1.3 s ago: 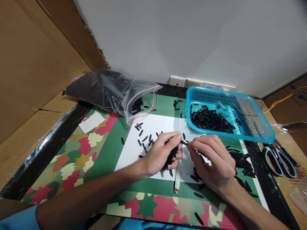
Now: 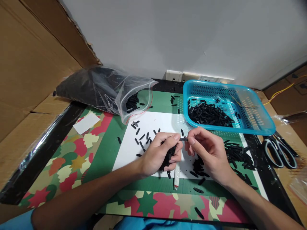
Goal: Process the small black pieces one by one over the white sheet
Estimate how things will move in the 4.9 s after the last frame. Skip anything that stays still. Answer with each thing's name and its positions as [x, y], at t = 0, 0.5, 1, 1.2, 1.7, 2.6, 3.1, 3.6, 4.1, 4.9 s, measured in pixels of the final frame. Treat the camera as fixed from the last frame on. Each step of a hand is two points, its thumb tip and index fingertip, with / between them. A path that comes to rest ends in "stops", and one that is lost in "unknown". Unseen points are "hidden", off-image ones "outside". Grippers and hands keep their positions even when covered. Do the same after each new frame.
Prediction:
bunch of small black pieces: [168, 157] [168, 155] [155, 140] [155, 140] [168, 155] stops
small black piece: hidden hidden [162, 171] [163, 170] [185, 141] [183, 139] [183, 138] [183, 138] [182, 138] hidden
left hand: [185, 133]/[177, 151] [183, 131]/[178, 149] [164, 117]/[160, 129] [165, 117]/[161, 130] [183, 131]/[176, 149] [182, 132]/[174, 148] [182, 131]/[175, 148] stops
right hand: [189, 138]/[188, 145] [212, 124]/[211, 121] [166, 172]/[164, 170] [167, 166]/[166, 168] [188, 145]/[189, 137] [187, 144]/[187, 141] [188, 142]/[187, 144] [188, 143]/[187, 145] [188, 143]/[187, 145] [203, 132]/[205, 122]

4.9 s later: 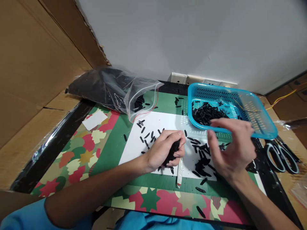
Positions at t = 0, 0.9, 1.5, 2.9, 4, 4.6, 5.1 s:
bunch of small black pieces: [173, 152] [175, 153] [172, 151] [171, 151] [171, 151] [171, 153] [174, 167]
small black piece: hidden hidden [186, 137] [186, 136] [187, 136] [197, 136] hidden
left hand: [187, 130]/[180, 146] [188, 129]/[183, 145] [187, 128]/[181, 146] [186, 127]/[179, 145] [185, 129]/[178, 145] [189, 131]/[179, 147] [198, 152]/[184, 160]
right hand: [207, 131]/[209, 121] [190, 146]/[184, 148] [192, 138]/[192, 142] [191, 141]/[190, 138] [191, 142]/[190, 138] [200, 137]/[202, 141] [189, 145]/[179, 141]

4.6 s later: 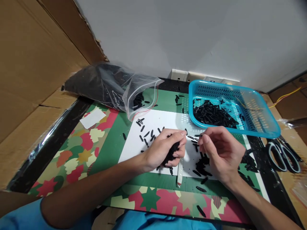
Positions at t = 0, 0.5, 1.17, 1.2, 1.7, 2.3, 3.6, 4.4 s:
bunch of small black pieces: [172, 153] [174, 167] [174, 156] [174, 156] [174, 151] [171, 150] [173, 152] [173, 152]
left hand: [191, 130]/[180, 147] [199, 152]/[184, 160] [192, 130]/[183, 147] [192, 131]/[183, 147] [187, 126]/[183, 143] [189, 125]/[182, 140] [189, 128]/[181, 146] [189, 129]/[182, 146]
right hand: [202, 136]/[203, 141] [190, 144]/[180, 141] [185, 153]/[181, 151] [186, 153]/[181, 151] [187, 150]/[183, 149] [192, 146]/[190, 150] [195, 141]/[193, 143] [190, 145]/[187, 145]

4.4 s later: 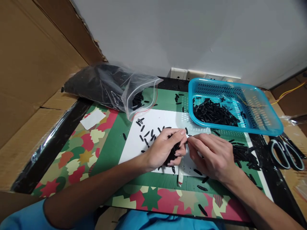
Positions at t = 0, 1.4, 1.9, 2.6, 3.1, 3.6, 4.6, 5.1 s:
left hand: [189, 128]/[182, 145] [191, 131]/[182, 148] [189, 131]/[182, 148] [189, 127]/[182, 142] [186, 124]/[182, 139] [186, 127]/[180, 142] [186, 128]/[181, 143] [190, 132]/[183, 146]
right hand: [190, 144]/[187, 144] [192, 142]/[194, 134] [199, 140]/[201, 137] [186, 145]/[181, 143] [193, 139]/[191, 139] [193, 139]/[192, 138] [191, 143]/[192, 139] [191, 139]/[188, 137]

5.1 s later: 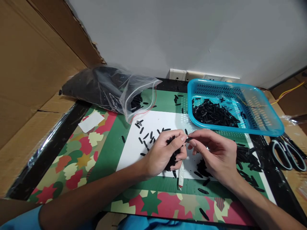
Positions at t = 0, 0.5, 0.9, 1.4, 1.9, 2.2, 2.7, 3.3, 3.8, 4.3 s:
small black piece: hidden hidden hidden [185, 143] [188, 138] [187, 138] [187, 138] [187, 137] [187, 139] hidden
left hand: [189, 134]/[183, 149] [188, 131]/[182, 146] [187, 130]/[182, 145] [189, 131]/[184, 148] [187, 131]/[179, 148] [186, 130]/[179, 147] [185, 130]/[179, 147] [184, 131]/[179, 146] [188, 134]/[179, 147] [180, 125]/[180, 147]
right hand: [191, 142]/[188, 139] [194, 143]/[192, 141] [209, 130]/[208, 121] [191, 145]/[186, 145] [194, 140]/[193, 142] [194, 141]/[192, 143] [192, 142]/[189, 142] [192, 141]/[188, 140] [191, 143]/[189, 140] [217, 124]/[216, 116]

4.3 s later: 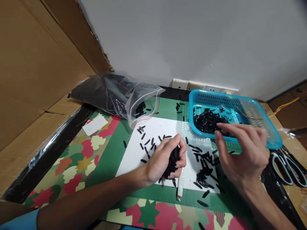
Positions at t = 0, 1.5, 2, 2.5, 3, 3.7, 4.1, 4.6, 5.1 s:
left hand: [182, 132]/[181, 153] [188, 139]/[181, 155] [186, 138]/[180, 153] [186, 138]/[179, 153] [186, 138]/[180, 154] [186, 136]/[184, 152] [187, 136]/[185, 151] [191, 141]/[183, 156] [192, 142]/[184, 156]
right hand: [218, 133]/[217, 125] [195, 150]/[188, 146] [195, 148]/[190, 147] [194, 147]/[189, 146] [198, 150]/[195, 149] [185, 159]/[179, 158] [190, 154]/[183, 154] [202, 156]/[191, 154] [198, 149]/[193, 147]

